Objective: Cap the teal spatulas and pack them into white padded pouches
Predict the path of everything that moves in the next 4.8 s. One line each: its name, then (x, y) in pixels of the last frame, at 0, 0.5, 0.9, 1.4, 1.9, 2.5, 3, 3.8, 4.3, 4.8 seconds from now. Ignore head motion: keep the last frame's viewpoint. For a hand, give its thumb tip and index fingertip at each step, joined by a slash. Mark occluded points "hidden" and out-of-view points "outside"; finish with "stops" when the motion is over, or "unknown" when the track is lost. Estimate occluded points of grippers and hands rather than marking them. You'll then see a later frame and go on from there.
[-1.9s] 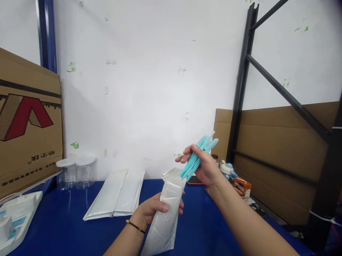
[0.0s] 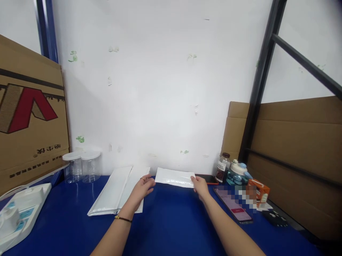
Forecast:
white padded pouch: (136, 183) (137, 186) (162, 202) (170, 179) (182, 172) (146, 182) (123, 189) (161, 179) (139, 167) (131, 179)
left hand: (153, 179)/(152, 175) (134, 187)/(135, 175) (158, 195)/(165, 186) (156, 179)/(159, 166) (194, 165)/(181, 148) (143, 172)/(142, 166) (95, 184)/(104, 176) (145, 174)/(144, 170) (131, 176)/(124, 175) unknown
right hand: (192, 176)/(191, 182) (185, 176)/(185, 169) (183, 176)/(183, 171) (190, 181)/(189, 180) (189, 183)/(184, 183) (193, 184)/(193, 194) (190, 191)/(190, 198) (196, 182)/(188, 185) (192, 191)/(187, 184) (190, 198)/(188, 198)

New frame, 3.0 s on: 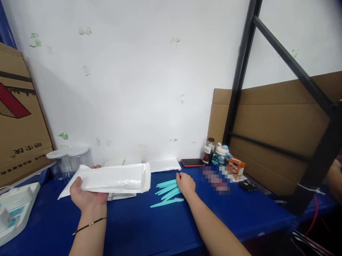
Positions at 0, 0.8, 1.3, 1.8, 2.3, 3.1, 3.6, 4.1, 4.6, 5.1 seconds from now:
white padded pouch: (113, 178) (151, 166) (128, 157) (122, 169) (117, 180) stops
left hand: (83, 177)/(92, 169) (135, 163)/(134, 160) (119, 165)/(113, 166) unknown
right hand: (178, 174)/(179, 180) (182, 165)/(176, 169) (180, 174)/(175, 168) (179, 180)/(178, 180) (175, 179)/(174, 179) (176, 181)/(177, 181) (181, 182)/(182, 181) (181, 177)/(181, 177) (178, 184)/(179, 185) (185, 185)/(185, 184)

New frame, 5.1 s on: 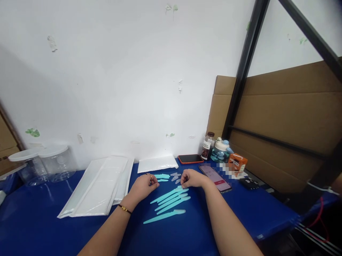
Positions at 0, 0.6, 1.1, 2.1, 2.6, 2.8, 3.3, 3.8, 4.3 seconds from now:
teal spatula: (173, 205) (173, 205) (173, 205) (173, 205) (173, 205) (173, 205) (173, 205) (169, 201) (157, 185)
teal spatula: hidden hidden (171, 202) (171, 202) (170, 202) (165, 198) (160, 185) hidden hidden
left hand: (158, 184)/(156, 185) (151, 181)/(152, 181) (155, 186)/(156, 188) (158, 184)/(157, 187) (158, 186)/(157, 186) (165, 196)/(163, 196) (154, 186)/(154, 189) (167, 200)/(165, 199) (151, 186)/(152, 186)
right hand: (182, 187)/(182, 186) (178, 181)/(178, 179) (175, 185)/(176, 184) (176, 184)/(177, 183) (182, 196)/(181, 193) (178, 195)/(177, 193) (178, 184)/(178, 183) (184, 202)/(182, 198) (179, 183)/(180, 181)

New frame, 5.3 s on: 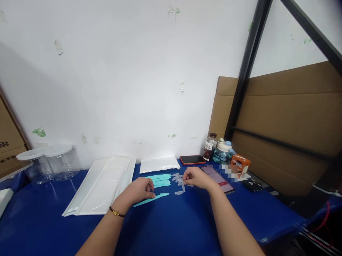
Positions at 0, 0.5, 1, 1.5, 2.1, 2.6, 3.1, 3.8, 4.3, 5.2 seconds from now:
teal spatula: (152, 199) (155, 198) (158, 202) (163, 211) stops
teal spatula: hidden hidden hidden hidden (156, 197) (160, 201) (158, 209) stops
teal spatula: hidden hidden hidden hidden hidden hidden (157, 192) (160, 198) (160, 202) (160, 202)
left hand: (153, 197)/(152, 193) (147, 201)/(148, 199) (149, 201)/(149, 202) (151, 187)/(152, 183) (150, 192)/(149, 193) (152, 197)/(151, 199) (150, 189)/(151, 188) (155, 193)/(154, 193) (153, 191)/(151, 192) (153, 187)/(155, 183)
right hand: (185, 185)/(184, 183) (181, 194)/(179, 193) (174, 198)/(172, 198) (185, 181)/(185, 184) (181, 193)/(180, 193) (176, 197)/(175, 197) (178, 184)/(175, 184) (177, 188)/(175, 189) (180, 188)/(181, 188) (184, 181)/(181, 181)

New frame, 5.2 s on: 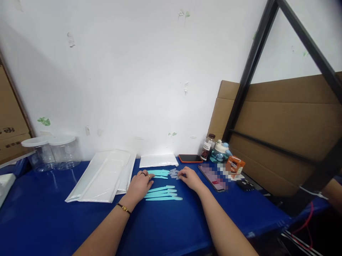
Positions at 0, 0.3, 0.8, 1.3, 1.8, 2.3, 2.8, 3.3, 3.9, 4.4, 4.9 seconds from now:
teal spatula: hidden hidden hidden hidden (157, 179) (158, 181) (158, 181) (159, 182) (159, 190) stops
left hand: (153, 180)/(154, 177) (153, 183)/(152, 184) (157, 184)/(156, 185) (150, 178)/(150, 174) (150, 178)/(149, 179) (149, 181)/(148, 183) (150, 182)/(149, 183) (150, 183)/(150, 185) (152, 178)/(153, 175) (152, 179)/(151, 180) (151, 181)/(150, 183)
right hand: (181, 177)/(179, 177) (176, 182)/(176, 182) (171, 183)/(169, 183) (174, 181)/(175, 179) (175, 181)/(174, 180) (175, 180)/(174, 181) (174, 181)/(173, 181) (173, 183)/(173, 183) (177, 176)/(175, 178) (174, 178)/(173, 180) (174, 180)/(173, 182)

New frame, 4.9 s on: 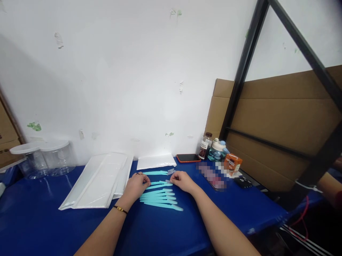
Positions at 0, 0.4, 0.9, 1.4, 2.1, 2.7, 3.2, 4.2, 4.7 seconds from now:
teal spatula: hidden hidden hidden (156, 175) (158, 176) (157, 183) (157, 183) hidden hidden
teal spatula: hidden hidden hidden hidden hidden (156, 171) (156, 171) (157, 178) (157, 178)
left hand: (149, 183)/(148, 185) (149, 183)/(148, 186) (152, 183)/(152, 185) (148, 176)/(148, 178) (150, 178)/(150, 179) (147, 179)/(146, 181) stops
right hand: (172, 181)/(171, 183) (172, 181)/(172, 184) (175, 177)/(173, 179) (179, 171)/(179, 173) (174, 176)/(172, 178) (173, 174)/(171, 177) (170, 177)/(168, 180) (171, 177)/(171, 176) (171, 177)/(170, 176)

